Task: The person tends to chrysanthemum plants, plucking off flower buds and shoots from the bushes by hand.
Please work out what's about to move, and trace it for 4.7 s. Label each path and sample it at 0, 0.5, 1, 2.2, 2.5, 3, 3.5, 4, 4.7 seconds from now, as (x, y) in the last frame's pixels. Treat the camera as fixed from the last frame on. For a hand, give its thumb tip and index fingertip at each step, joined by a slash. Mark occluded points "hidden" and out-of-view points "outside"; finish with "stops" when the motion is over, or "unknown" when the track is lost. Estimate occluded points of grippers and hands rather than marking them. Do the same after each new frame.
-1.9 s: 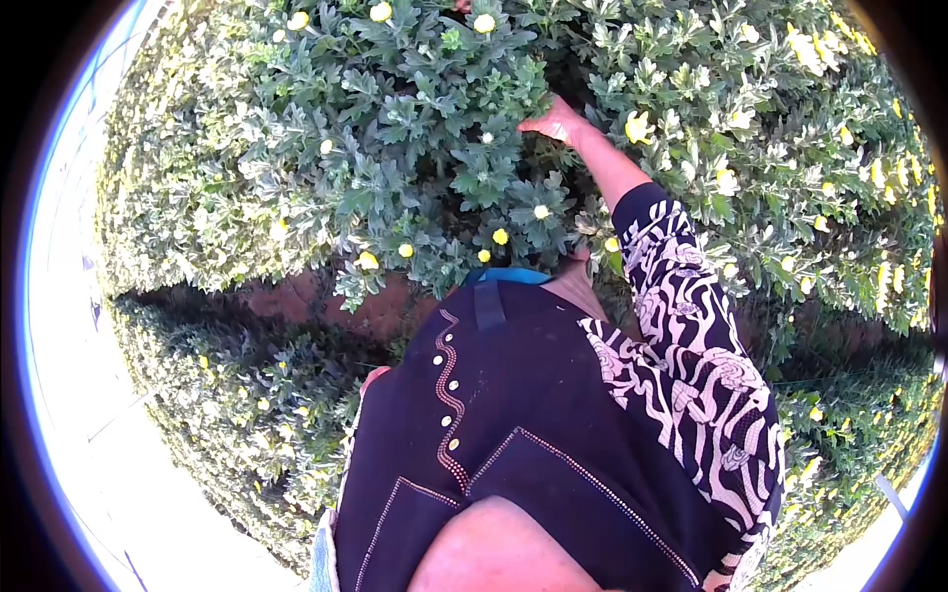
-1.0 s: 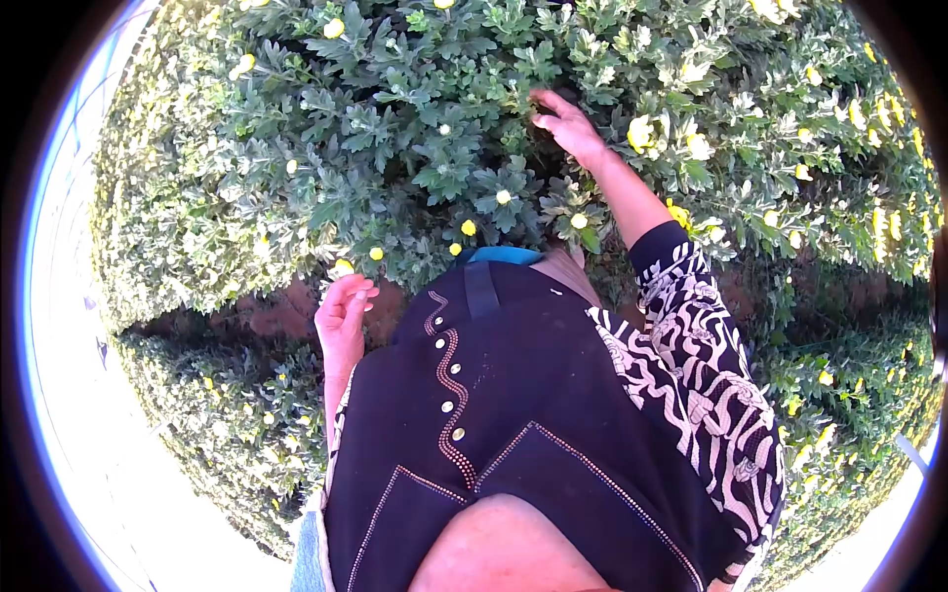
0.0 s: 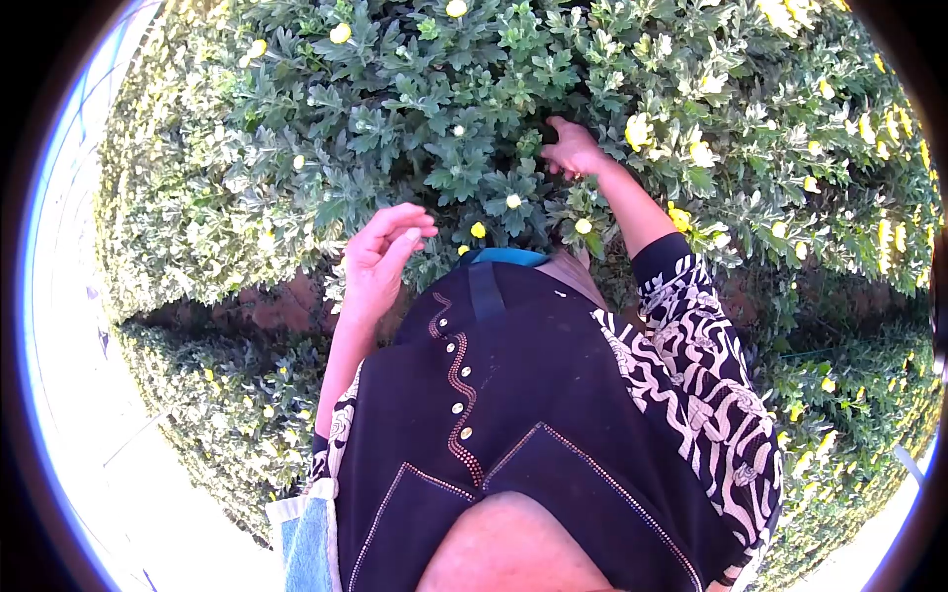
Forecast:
small green flower bud: hidden hidden hidden (509, 91) (509, 97) (505, 109) hidden hidden hidden
left hand: (416, 233)/(422, 211) (531, 112)/(543, 111) (488, 79)/(483, 67) (503, 96)/(503, 94) (505, 103)/(507, 99) (504, 116)/(504, 110) (460, 123)/(458, 107) (461, 110)/(462, 100) (518, 201)/(519, 182)
right hand: (541, 149)/(546, 133) (543, 130)/(544, 116) (508, 76)/(513, 70) (517, 94)/(514, 84) (529, 94)/(530, 90) (521, 77)/(553, 51) (512, 77)/(528, 47) (478, 114)/(471, 94) (540, 87)/(536, 76)

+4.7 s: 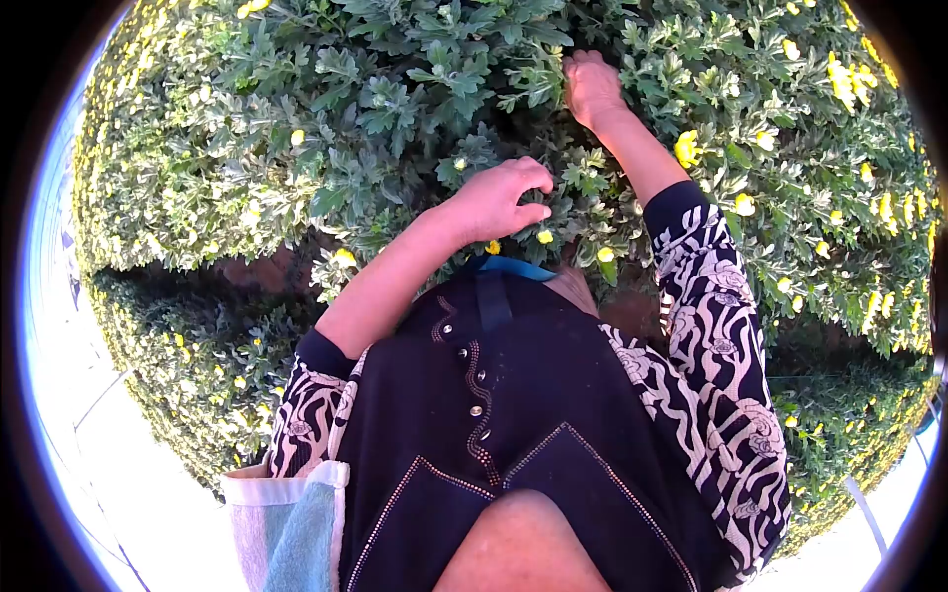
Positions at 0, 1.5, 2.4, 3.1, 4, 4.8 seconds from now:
long-stemmed leafy chrysanthemum shoot: hidden hidden hidden hidden (692, 93) (644, 72)
left hand: (541, 213)/(543, 191) (259, 273)/(264, 262) (317, 279)/(323, 267) (338, 295)/(339, 279) (580, 157)/(589, 147) (489, 178)/(501, 165)
right hand: (574, 84)/(571, 70) (586, 150)/(601, 167) (652, 321)/(659, 305) (663, 62)/(680, 49) (668, 80)/(664, 65) (648, 115)/(648, 102)

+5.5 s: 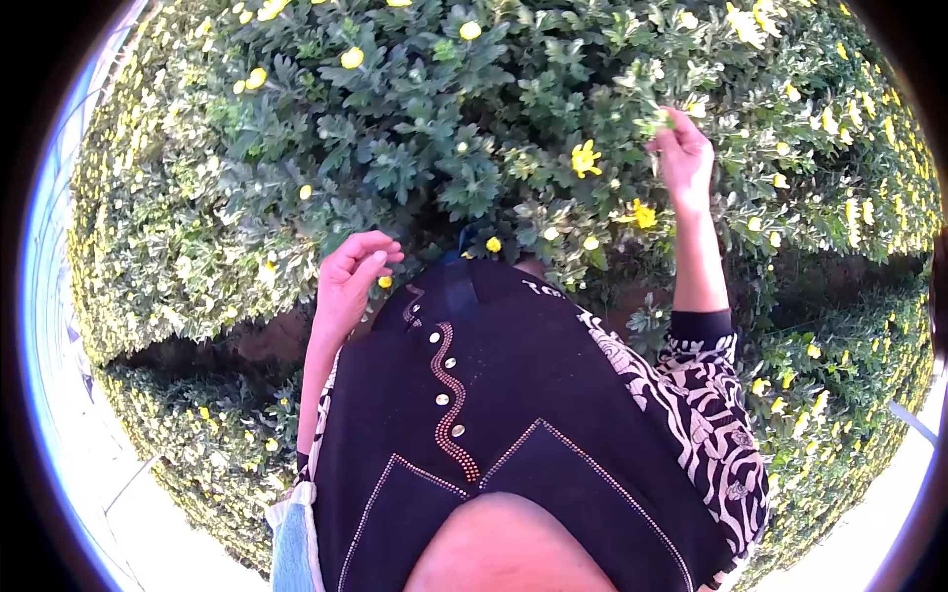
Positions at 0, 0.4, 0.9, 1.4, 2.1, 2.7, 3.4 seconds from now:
long-stemmed leafy chrysanthemum shoot: (646, 112) (577, 260) (612, 342) stops
left hand: (382, 253)/(389, 239) (321, 301)/(329, 291) (320, 297)/(328, 287) (386, 299)/(384, 279) (362, 292)/(360, 278) (303, 208)/(294, 192) (285, 220)/(289, 211)
right hand: (657, 128)/(652, 115) (607, 306)/(624, 289) (448, 319)/(447, 309) (408, 274)/(392, 258) (386, 190)/(387, 185) (328, 203)/(330, 190) (310, 150)/(309, 137)

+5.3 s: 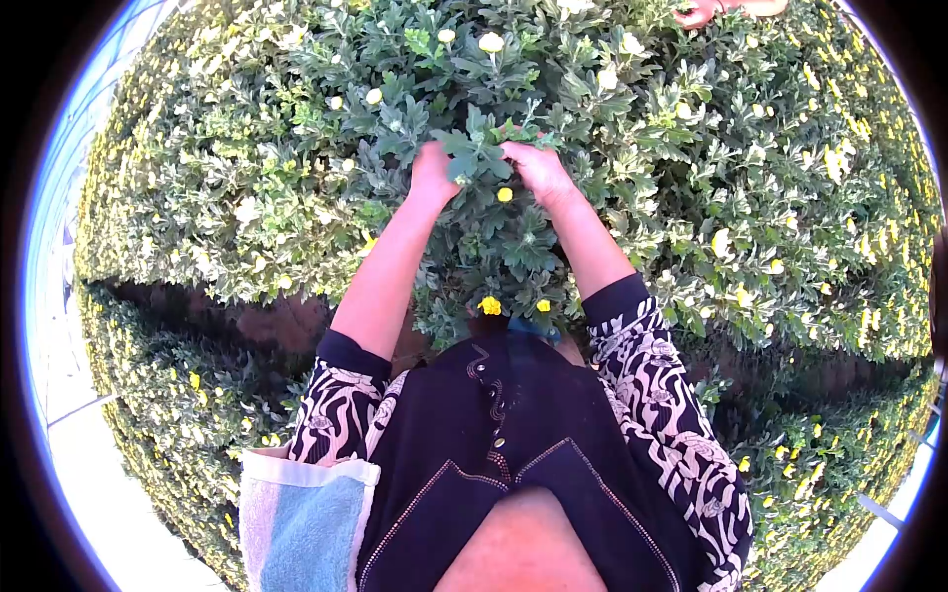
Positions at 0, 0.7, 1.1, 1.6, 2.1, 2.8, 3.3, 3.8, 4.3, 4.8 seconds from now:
leafy chrysanthemum sprig with bud: (530, 136) (517, 110) (547, 186) (594, 339) (655, 432) (655, 432) hidden hidden hidden hidden
left hand: (447, 138)/(454, 129) (462, 103)/(467, 92) (470, 113)/(466, 108) (421, 127)/(426, 113) (477, 218)/(497, 210) (499, 276)/(513, 275) (492, 260)/(510, 256) (606, 158)/(604, 138) (580, 160)/(580, 155) (575, 171)/(575, 165)
right hand: (499, 147)/(493, 138) (488, 119)/(493, 109) (521, 153)/(519, 160) (583, 322)/(592, 306) (665, 395)/(684, 382) (591, 308)/(596, 290) (686, 217)/(686, 203) (629, 149)/(634, 126) (583, 167)/(574, 163) (579, 145)/(583, 134)

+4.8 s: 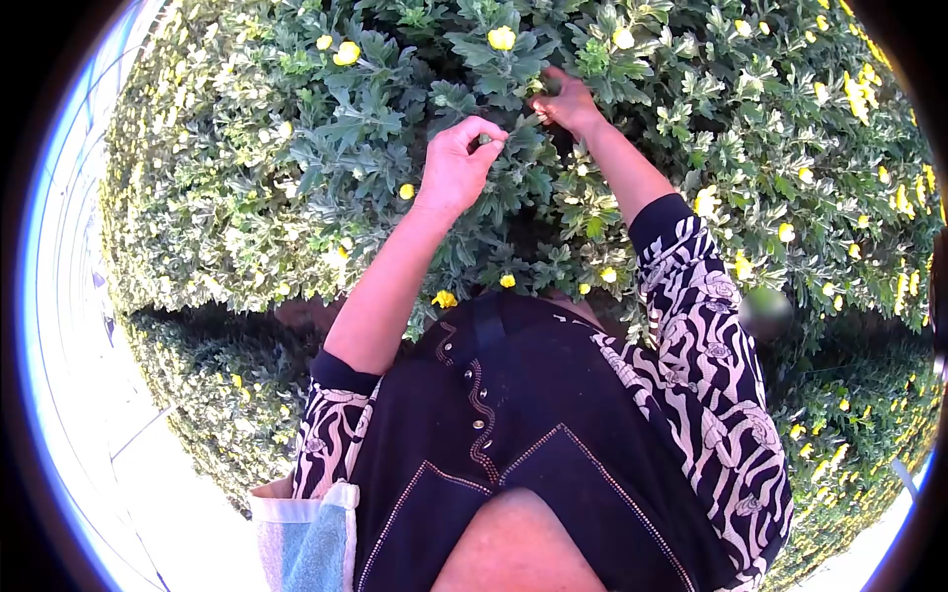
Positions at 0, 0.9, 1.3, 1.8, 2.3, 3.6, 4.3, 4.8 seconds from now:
left hand: (500, 144)/(499, 137) (447, 91)/(446, 96) (452, 70)/(451, 82) (419, 108)/(421, 101) (428, 117)/(433, 121) (475, 59)/(512, 69) (572, 90)/(577, 82) (556, 97)/(551, 92)
right hand: (527, 99)/(534, 84) (577, 116)/(583, 118) (492, 113)/(502, 123) (478, 131)/(474, 137) (482, 132)/(479, 133) (620, 105)/(635, 109) (612, 109)/(613, 87) (610, 114)/(618, 104)

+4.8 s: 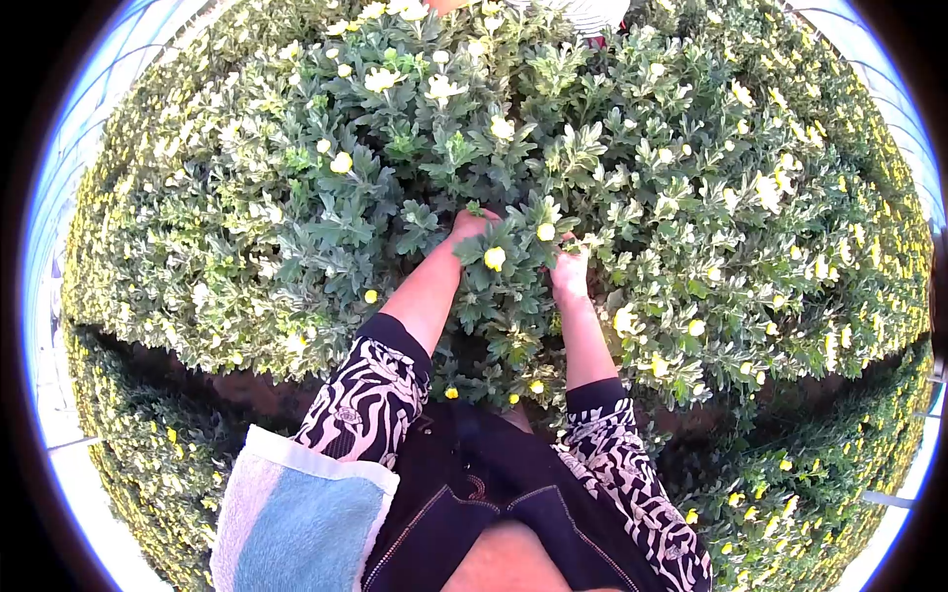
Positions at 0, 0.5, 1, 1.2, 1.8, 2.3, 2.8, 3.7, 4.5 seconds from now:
small green chrysanthemum sprig: (578, 244) (525, 249) (480, 148) (458, 161) (452, 140) (424, 142) (425, 142) (431, 156) (448, 86)
thin-stemmed chrysanthemum shoot with bud: (474, 209) (412, 200) (396, 176) (400, 174) (376, 190) (367, 174) (372, 176) (372, 173) (367, 150)
left hand: (502, 223)/(499, 218) (427, 197)/(437, 207) (416, 176)/(414, 163) (424, 169)/(413, 155) (401, 190)/(401, 177) (390, 167)/(380, 163) (392, 173)/(387, 163) (389, 170)/(389, 170) (375, 147)/(381, 145)
right hand: (545, 240)/(553, 231) (504, 243)/(503, 239) (452, 161)/(451, 140) (429, 174)/(427, 163) (428, 157)/(430, 139) (394, 156)/(423, 149) (402, 157)/(415, 145) (410, 173)/(410, 157) (418, 88)/(434, 80)

